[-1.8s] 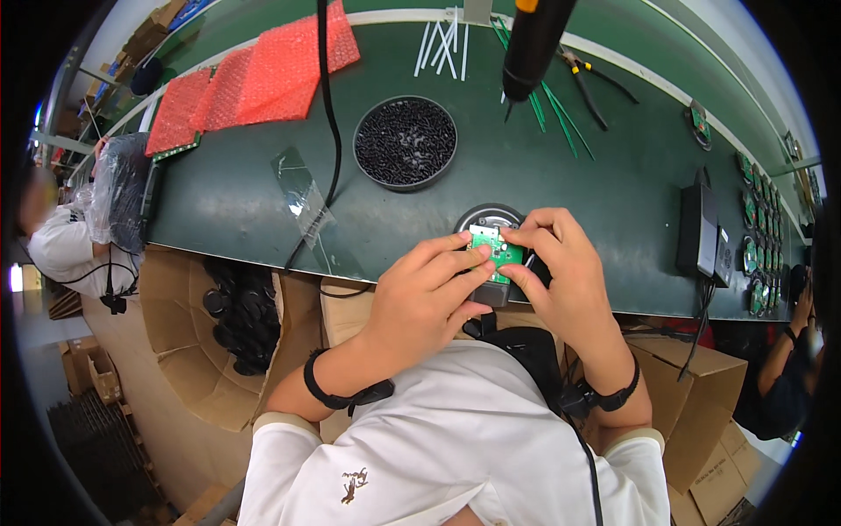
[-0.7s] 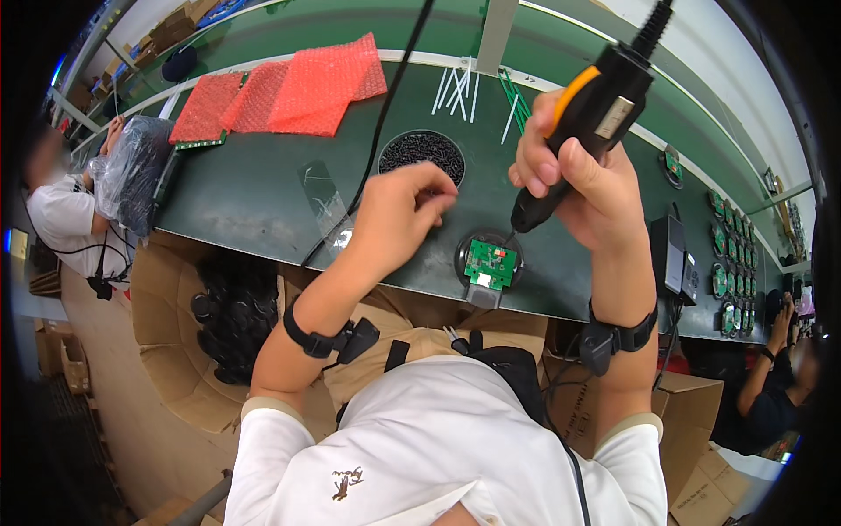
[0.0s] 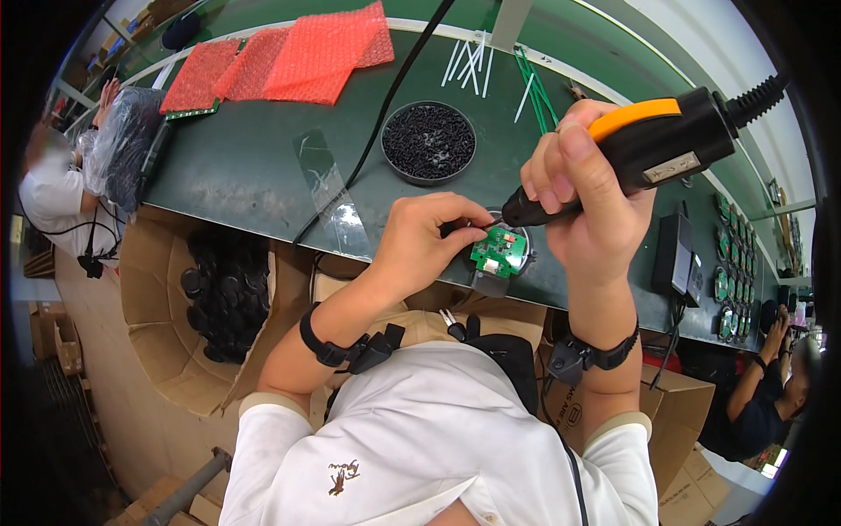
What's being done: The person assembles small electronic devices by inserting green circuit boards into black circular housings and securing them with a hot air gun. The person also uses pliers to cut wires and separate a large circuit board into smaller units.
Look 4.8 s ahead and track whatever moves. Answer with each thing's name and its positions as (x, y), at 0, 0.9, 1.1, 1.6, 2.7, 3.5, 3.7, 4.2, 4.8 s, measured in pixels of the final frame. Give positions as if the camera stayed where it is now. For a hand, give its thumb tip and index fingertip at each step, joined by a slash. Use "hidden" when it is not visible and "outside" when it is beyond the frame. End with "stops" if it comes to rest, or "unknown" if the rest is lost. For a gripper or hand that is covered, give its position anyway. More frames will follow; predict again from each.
round black housing with green circuit board: (501, 251) (500, 251) (500, 250) (500, 252) (727, 249) hidden hidden hidden hidden
black and orange electric screwdriver: (631, 149) (614, 150) (616, 150) (602, 159) (400, 25) stops
left hand: (479, 233)/(484, 218) (486, 248)/(491, 217) (491, 250)/(494, 218) (493, 251)/(496, 217) (452, 250)/(468, 227) (459, 248)/(465, 242) (478, 247)/(481, 240) (478, 256)/(482, 249) (147, 256)/(151, 246)
right hand: (568, 125)/(558, 113) (527, 134)/(536, 127) (526, 134)/(537, 130) (509, 148)/(528, 146) (729, 269)/(730, 263) (736, 296)/(736, 303) (747, 305)/(748, 321) (763, 249)/(764, 238) (552, 259)/(553, 257)

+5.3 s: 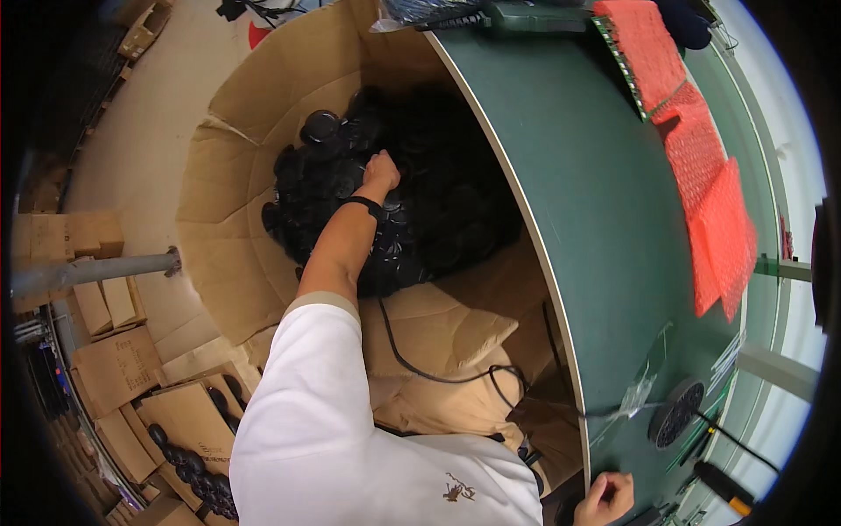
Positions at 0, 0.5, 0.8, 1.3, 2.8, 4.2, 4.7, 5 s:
stack of round black housings: hidden hidden hidden (384, 175) (673, 283) stops
red bubble wrap sheets: (694, 164) (694, 164) (694, 164) (694, 164) (694, 164) (711, 207) hidden (710, 516)
large green circuit board panel: (623, 68) (623, 68) (623, 68) (623, 68) (623, 68) (788, 273) (730, 272) (733, 295)
left hand: (393, 171)/(385, 157) (419, 133)/(416, 133) (432, 127)/(425, 125) (381, 156)/(380, 148) (608, 35)/(585, 3) (696, 187)/(690, 147) unknown
right hand: (603, 473)/(608, 475) (601, 476)/(602, 484) (589, 475)/(593, 480) (589, 468)/(595, 469) (599, 472)/(611, 455) (784, 288)/(778, 282) (738, 276)/(736, 278) outside

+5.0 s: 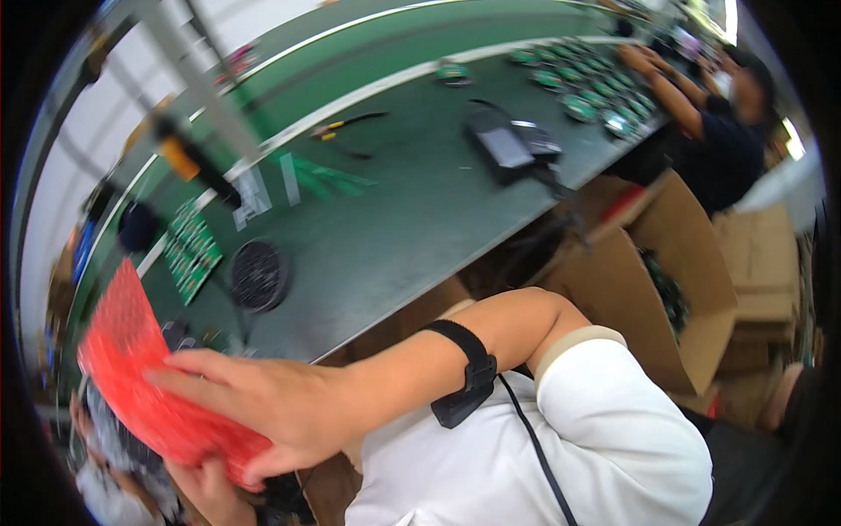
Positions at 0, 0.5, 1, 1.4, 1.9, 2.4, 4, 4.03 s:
yellow and black pliers: (331, 130) (331, 130) (331, 130) (331, 130) (331, 130) (331, 130) (253, 107) (251, 108)
red bubble wrap sheets: (151, 381) (411, 275) (488, 256) (628, 265) (526, 237) hidden hidden hidden
black power supply box: (535, 138) (535, 138) (535, 138) (549, 159) (546, 141) stops
thin white plastic strip: (86, 247) (86, 247) (86, 247) (86, 247) (86, 247) (86, 247) (230, 89) (229, 90)
left hand: (212, 444)/(177, 402) (473, 351)/(478, 268) (581, 286)/(541, 189) (546, 198)/(562, 168) (527, 241)/(545, 206) (154, 292)/(149, 284) (235, 101)/(239, 105) (234, 101)/(238, 105)
right hand: (257, 465)/(160, 355) (480, 344)/(504, 253) (574, 297)/(606, 234) (643, 293)/(654, 270) (527, 243)/(536, 228) (531, 253)/(529, 251) (275, 109)/(269, 103) (271, 112)/(265, 106)

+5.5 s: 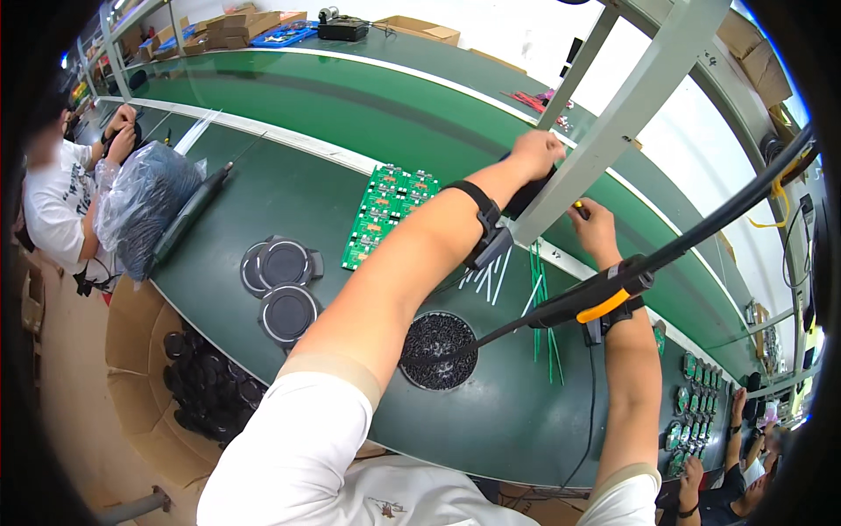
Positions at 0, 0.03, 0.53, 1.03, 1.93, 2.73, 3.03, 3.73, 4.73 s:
yellow and black pliers: (580, 206) (578, 208) (581, 253) (582, 313) (602, 443) (540, 489) (544, 501) (529, 487) (528, 473)
large green circuit board panel: (385, 210) (385, 210) (385, 210) (399, 213) (480, 457) (510, 446) (524, 453) (489, 444) (480, 435)
left hand: (554, 150)/(551, 151) (552, 142)/(548, 145) (442, 242)/(438, 248) (388, 230)/(364, 212) (459, 483)/(444, 418) (488, 465)/(471, 413) (495, 466)/(489, 404) (466, 466)/(454, 407) (433, 443)/(450, 422)
right hand: (566, 212)/(571, 208) (569, 212)/(575, 212) (562, 289)/(580, 282) (557, 320)/(581, 302) (577, 437)/(577, 422) (517, 485)/(521, 469) (519, 498)/(516, 489) (505, 482)/(507, 464) (502, 471)/(501, 457)

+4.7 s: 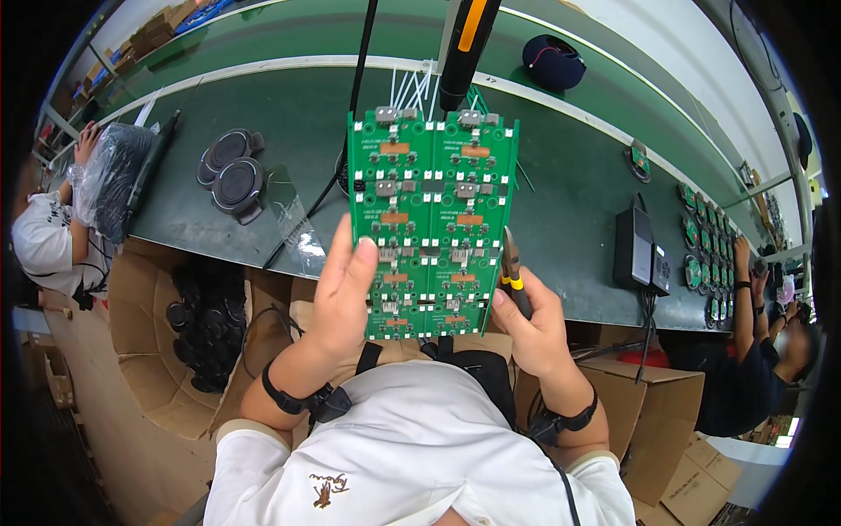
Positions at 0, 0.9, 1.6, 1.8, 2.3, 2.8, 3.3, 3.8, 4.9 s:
yellow and black pliers: (513, 279) (523, 282) (531, 260) (536, 149) (576, 218) (537, 286) (537, 308) (531, 302) (535, 284)
large green circuit board panel: (428, 224) (446, 267) (439, 280) (432, 287) (450, 265) (452, 187) (462, 192) (465, 206) (470, 235)
thin green board edge strip: hidden hidden (521, 287) (523, 186) (523, 177) stops
left hand: (372, 237)/(390, 215) (394, 254)/(416, 237) (390, 260)/(412, 250) (398, 262)/(417, 251) (355, 157)/(447, 194) (401, 177)/(421, 153) (412, 186)/(425, 158) (416, 194)/(434, 182) (421, 231)/(434, 218)
right hand: (490, 298)/(486, 282) (502, 303)/(481, 289) (519, 279)/(501, 279) (526, 175)/(526, 173) (544, 260)/(540, 228) (505, 317)/(514, 282) (513, 320)/(516, 301) (509, 319)/(503, 302) (513, 296)/(509, 281)

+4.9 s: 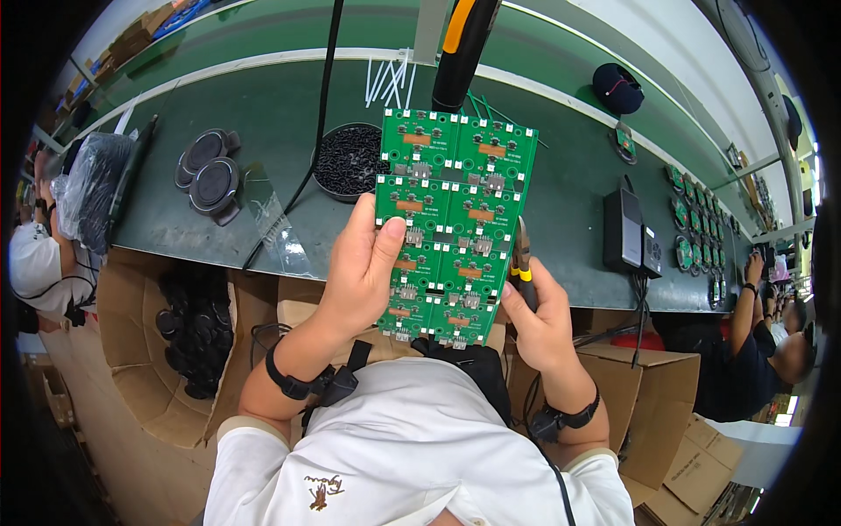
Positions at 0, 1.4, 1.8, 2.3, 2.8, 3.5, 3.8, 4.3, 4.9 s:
yellow and black pliers: (522, 271) (495, 297) (491, 310) (546, 310) (522, 326) (516, 285) (503, 289) (477, 258) (522, 102)
large green circuit board panel: (451, 224) (416, 205) (407, 202) (237, 169) (214, 122) stops
two-unit green circuit board piece: hidden hidden (394, 104) (469, 149) (424, 151) (431, 230) (438, 238) (408, 216) (229, 101)
thin green board edge strip: hidden hidden (475, 200) (542, 214) (507, 219) (480, 297) (479, 299) (498, 279) (500, 135)
left hand: (399, 221)/(413, 208) (361, 183)/(379, 174) (358, 177)/(374, 170) (186, 157)/(197, 148) (217, 65)/(196, 62) (395, 228)/(411, 196) (403, 229)/(419, 204) (392, 246)/(394, 193) (235, 121)/(232, 88)
right hand: (499, 285)/(494, 269) (477, 316)/(467, 298) (477, 332)/(463, 326) (528, 325)/(519, 321) (504, 341)/(500, 336) (498, 307)/(494, 276) (482, 309)/(479, 288) (481, 286)/(457, 295) (516, 106)/(533, 102)

